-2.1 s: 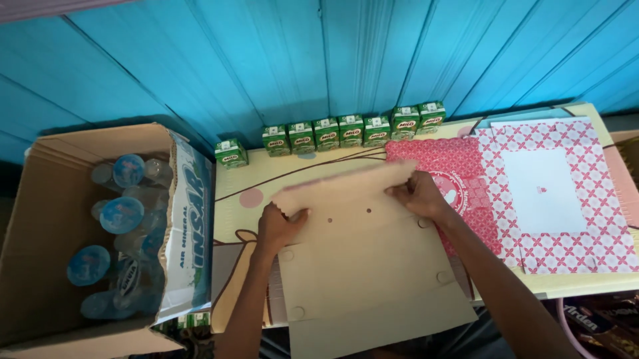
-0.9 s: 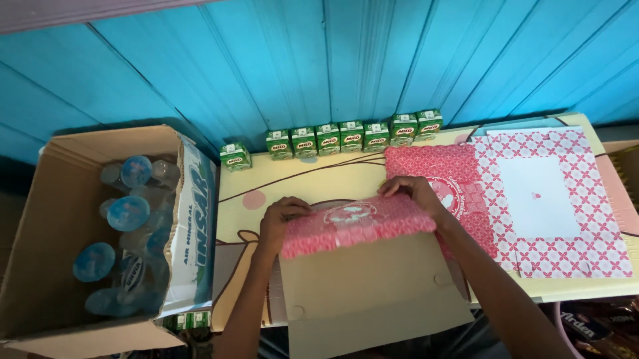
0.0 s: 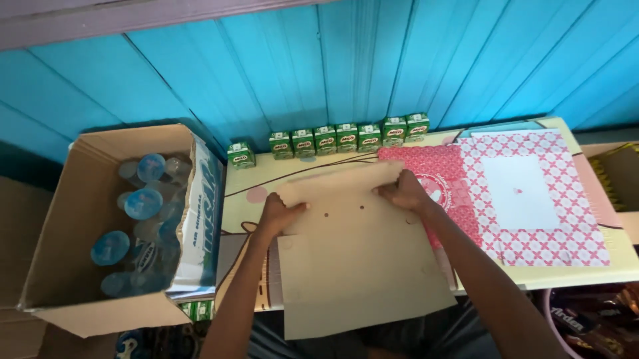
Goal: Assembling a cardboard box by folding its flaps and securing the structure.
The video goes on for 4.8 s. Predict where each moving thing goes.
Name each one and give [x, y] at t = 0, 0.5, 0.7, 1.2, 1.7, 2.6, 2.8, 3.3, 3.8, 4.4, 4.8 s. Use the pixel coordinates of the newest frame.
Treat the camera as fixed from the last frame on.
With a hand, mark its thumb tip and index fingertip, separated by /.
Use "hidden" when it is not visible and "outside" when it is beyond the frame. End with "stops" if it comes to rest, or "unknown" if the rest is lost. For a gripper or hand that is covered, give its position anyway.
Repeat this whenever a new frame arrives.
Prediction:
pink patterned cardboard box blank: [355, 244] [359, 237] [367, 237] [357, 260] [356, 261] [346, 260] [341, 262] [329, 258] [339, 261] [328, 261] [346, 263]
left hand: [308, 206]/[286, 201] [296, 203]/[276, 179] [311, 230]/[293, 202] [343, 260]/[321, 227] [384, 243]/[365, 214] [376, 234]/[367, 204] [376, 233]/[365, 206] [377, 252]/[369, 217] [379, 244]/[366, 216] [372, 251]/[363, 232] [382, 246]/[369, 217]
right hand: [376, 188]/[383, 188] [392, 190]/[401, 176] [417, 210]/[429, 197] [411, 284]/[418, 275] [452, 295]/[473, 250] [446, 281]/[434, 241] [424, 293]/[414, 250] [383, 302]/[381, 259] [441, 285]/[443, 249] [375, 325]/[377, 275] [433, 292]/[443, 269]

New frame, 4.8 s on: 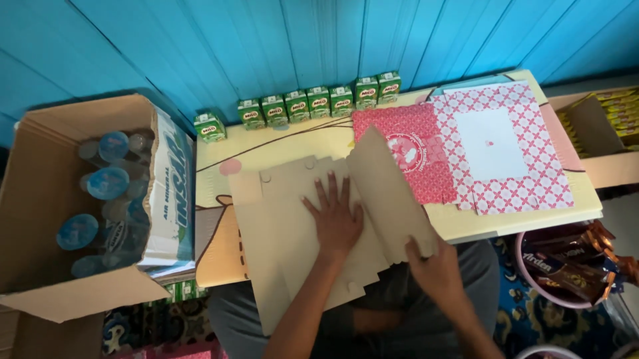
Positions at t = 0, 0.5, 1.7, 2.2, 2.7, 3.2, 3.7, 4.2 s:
pink patterned cardboard box blank: [324, 224] [307, 230] [311, 227] [324, 227] [328, 225] [350, 205] [352, 220] [353, 215]
left hand: [360, 205]/[345, 177] [336, 209]/[310, 199] [352, 217]/[347, 194] [369, 243]/[358, 214] [380, 264]/[363, 231] [304, 184]/[278, 144] [306, 177]/[291, 183] [304, 179]/[298, 180]
right hand: [410, 243]/[419, 220] [368, 273]/[362, 233] [373, 265]/[373, 231] [384, 257]/[391, 239] [400, 242]/[400, 231] [386, 170]/[398, 167] [379, 168]/[378, 158] [370, 165]/[382, 158]

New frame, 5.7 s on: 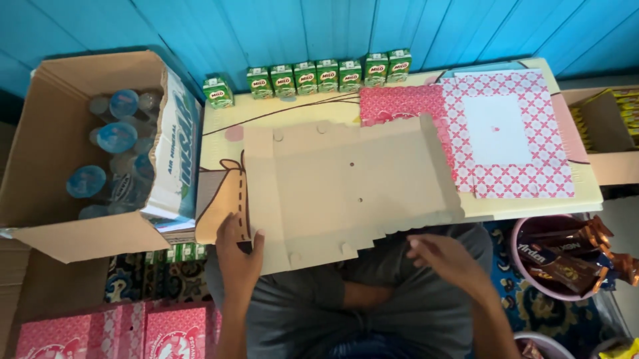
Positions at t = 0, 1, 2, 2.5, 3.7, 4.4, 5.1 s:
pink patterned cardboard box blank: [344, 189] [346, 188] [345, 184] [345, 188] [352, 183] [354, 181] [358, 177]
left hand: [261, 236]/[239, 214] [272, 196]/[261, 191] [273, 188]/[268, 176] [287, 191]/[276, 168] [308, 196]/[291, 171] [315, 191]/[293, 170] [327, 184]/[303, 162]
right hand: [416, 240]/[409, 237] [349, 174]/[348, 146] [348, 175]/[340, 150] [349, 176]/[342, 152] [350, 179]/[341, 152] [353, 183]/[348, 158] [357, 196]/[355, 170]

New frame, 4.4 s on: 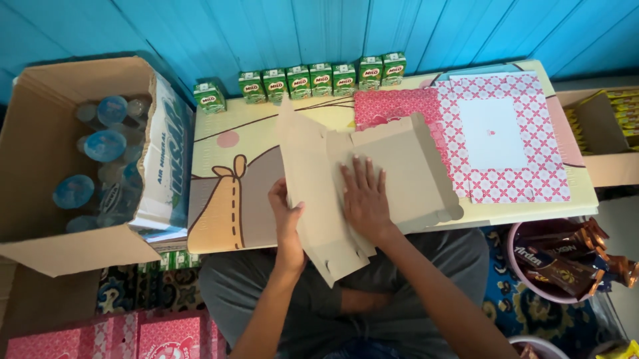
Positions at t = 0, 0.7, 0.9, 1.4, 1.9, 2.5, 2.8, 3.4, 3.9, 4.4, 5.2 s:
pink patterned cardboard box blank: [347, 189] [351, 186] [354, 184] [354, 182] [355, 180] [362, 179] [354, 184] [365, 178] [382, 170] [344, 189] [375, 177]
left hand: [307, 203]/[285, 180] [319, 196]/[295, 172] [326, 194]/[301, 169] [328, 195]/[301, 168] [330, 192]/[307, 167] [362, 185]/[337, 156] [326, 194]/[302, 168] [377, 184]/[347, 152] [414, 172]/[382, 144] [288, 211]/[284, 188] [408, 176]/[371, 144]
right hand: [347, 191]/[342, 165] [350, 204]/[349, 177] [350, 206]/[348, 178] [353, 210]/[349, 181] [354, 211]/[349, 181] [356, 213]/[352, 184] [347, 197]/[341, 172] [367, 205]/[345, 185] [358, 198]/[355, 174] [344, 192]/[339, 162] [345, 201]/[340, 169]

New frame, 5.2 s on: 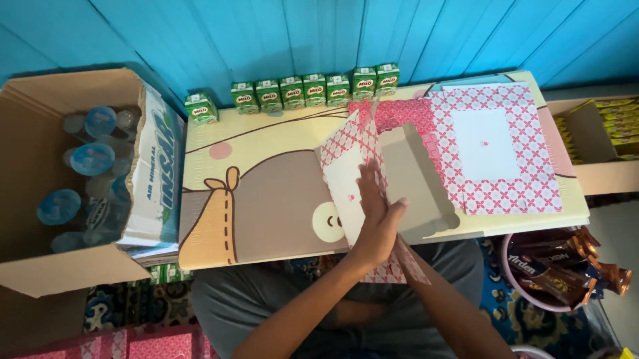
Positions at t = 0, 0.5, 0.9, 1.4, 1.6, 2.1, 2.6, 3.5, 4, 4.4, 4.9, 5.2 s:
pink patterned cardboard box blank: [371, 194] [335, 211] [332, 218] [325, 211] [325, 209] [342, 206] [379, 189] [339, 211] [373, 186] [376, 187] [381, 190] [381, 191]
left hand: [404, 196]/[367, 163] [255, 254]/[274, 227] [265, 306]/[284, 281] [312, 306]/[303, 284] [336, 304]/[317, 277] [360, 287]/[335, 256] [397, 291]/[360, 232] [268, 255]/[277, 231] [339, 225]/[342, 190] [350, 205]/[335, 179] [350, 186]/[329, 158] [366, 187]/[339, 159]
right hand: [341, 217]/[336, 185] [341, 208]/[335, 181] [333, 200]/[326, 172] [349, 198]/[344, 172] [353, 233]/[349, 206] [355, 245]/[351, 214] [354, 256]/[353, 218] [337, 189]/[328, 166] [346, 188]/[337, 175] [348, 186]/[339, 171] [374, 206]/[368, 187] [379, 213]/[375, 193]

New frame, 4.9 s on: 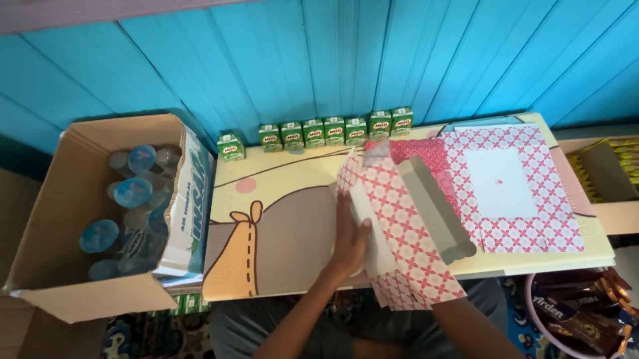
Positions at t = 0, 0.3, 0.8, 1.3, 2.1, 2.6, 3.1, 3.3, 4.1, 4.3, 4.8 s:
pink patterned cardboard box blank: [397, 224] [398, 225] [395, 224] [375, 233] [353, 250] [355, 257] [355, 253] [356, 251] [370, 243] [378, 230] [358, 190]
left hand: [368, 220]/[348, 193] [384, 221]/[357, 193] [383, 217]/[355, 191] [318, 253]/[334, 237] [291, 320]/[290, 306] [267, 282]/[256, 267] [265, 235]/[246, 217] [266, 235]/[251, 223] [273, 245]/[265, 235] [278, 250]/[270, 235] [277, 246]/[276, 241]
right hand: [391, 240]/[384, 221] [396, 247]/[391, 226] [356, 217]/[352, 194] [348, 225]/[342, 200] [376, 216]/[367, 202] [491, 271]/[507, 259] [449, 282]/[466, 270] [435, 279]/[469, 263] [441, 261]/[444, 247] [449, 239]/[452, 223] [419, 154]/[415, 145]

